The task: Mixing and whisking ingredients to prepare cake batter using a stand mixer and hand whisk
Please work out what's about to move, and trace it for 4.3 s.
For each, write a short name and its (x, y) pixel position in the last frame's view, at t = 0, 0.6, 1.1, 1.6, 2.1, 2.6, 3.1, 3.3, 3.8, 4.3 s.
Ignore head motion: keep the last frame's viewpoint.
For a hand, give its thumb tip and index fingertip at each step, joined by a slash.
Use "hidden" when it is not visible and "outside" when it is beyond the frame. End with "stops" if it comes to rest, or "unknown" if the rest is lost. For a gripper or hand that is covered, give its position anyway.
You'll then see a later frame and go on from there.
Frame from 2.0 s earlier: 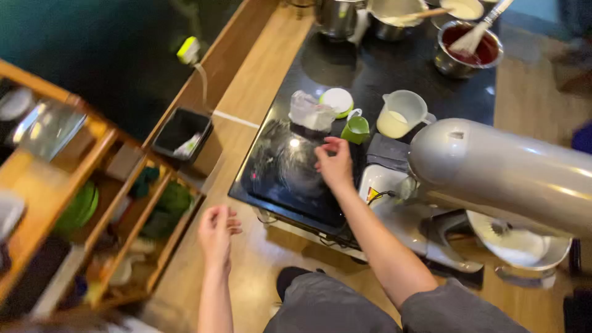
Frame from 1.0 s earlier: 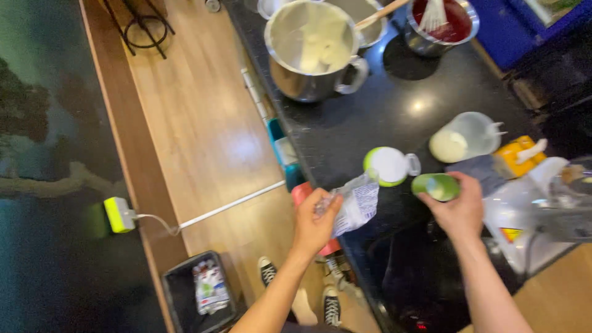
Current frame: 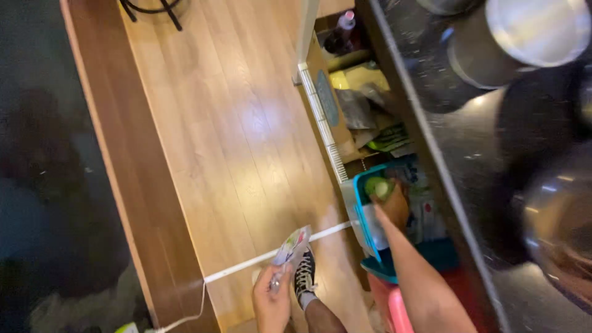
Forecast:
clear and white printed plastic packet: (290, 252) (330, 197) (326, 204) (389, 183) (384, 178) (383, 186) (379, 182) stops
small green bottle: (377, 189) (371, 193) (369, 179) (369, 179) hidden hidden hidden hidden hidden hidden
teal storage box lid: (416, 259) (416, 259) (416, 259) (416, 259) (416, 259) (416, 259) (425, 261) (430, 259) (445, 253) (427, 227)
left hand: (289, 268)/(288, 276) (332, 211)/(330, 212) (325, 220)/(318, 229) (398, 200)/(394, 203) (376, 201)/(378, 188) (388, 219)/(375, 201) (426, 285)/(428, 281) (454, 281)/(446, 278) (457, 289)/(444, 297) (415, 244)/(407, 240)
right hand: (372, 197)/(391, 181) (367, 204)/(364, 205) (371, 222)/(392, 201) (375, 230)/(390, 219) (357, 247)/(365, 236) (390, 294)/(383, 285) (373, 321)/(364, 318) (375, 328)/(366, 324) (386, 317)/(377, 309) (409, 265)/(397, 256)

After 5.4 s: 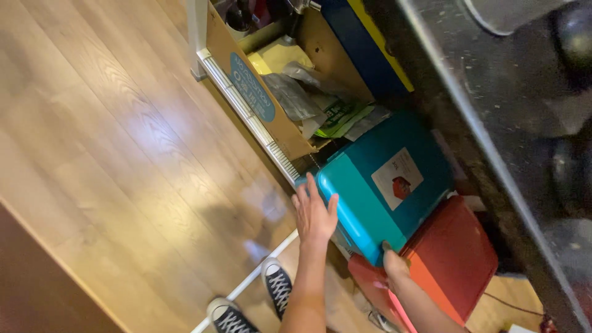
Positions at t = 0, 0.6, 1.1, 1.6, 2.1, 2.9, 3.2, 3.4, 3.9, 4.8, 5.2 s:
teal storage box lid: (387, 185) (369, 226) (369, 226) (369, 226) hidden hidden hidden hidden hidden hidden hidden
left hand: (334, 194)/(307, 173) outside/(374, 325) outside outside outside outside outside outside outside outside outside
right hand: (384, 242)/(400, 260) outside outside outside outside outside outside outside outside outside outside

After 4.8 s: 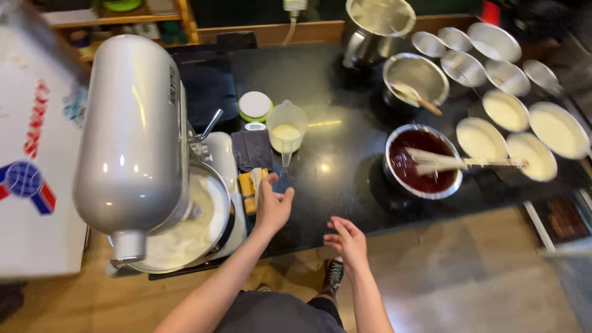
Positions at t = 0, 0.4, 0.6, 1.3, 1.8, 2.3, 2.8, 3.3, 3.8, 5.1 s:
clear measuring jug with milk: (287, 128) (289, 127) (289, 128) (254, 131) (255, 117) stops
left hand: (289, 191)/(275, 178) (302, 143)/(297, 151) (303, 146)/(297, 152) (268, 151)/(256, 153) (268, 136)/(259, 140) (249, 246)/(237, 244) (211, 262)/(120, 254) (211, 259)/(117, 250) (201, 261)/(123, 246) (208, 260)/(120, 246)
right hand: (335, 221)/(332, 219) (382, 204)/(375, 206) (382, 198)/(375, 200) (351, 201)/(346, 203) (328, 203)/(323, 205) (270, 189)/(266, 184) (212, 147)/(216, 155) (219, 161)/(216, 166) (267, 216)/(266, 210) (236, 185)/(226, 171)

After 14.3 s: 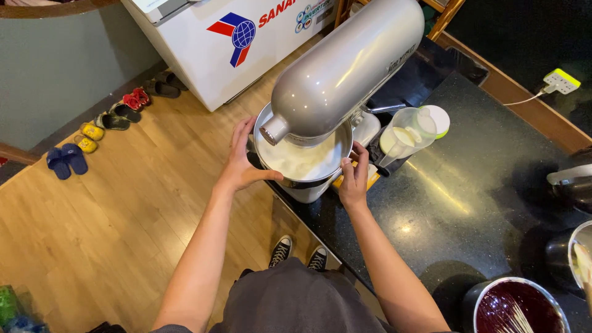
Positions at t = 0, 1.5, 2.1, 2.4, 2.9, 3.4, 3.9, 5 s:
right hand: (345, 159)/(351, 142) (345, 160)/(351, 144) (366, 116)/(361, 125) (362, 115)/(361, 121) (359, 117)/(362, 119) (363, 114)/(358, 122) (363, 113)/(362, 121) (362, 113)/(363, 119)

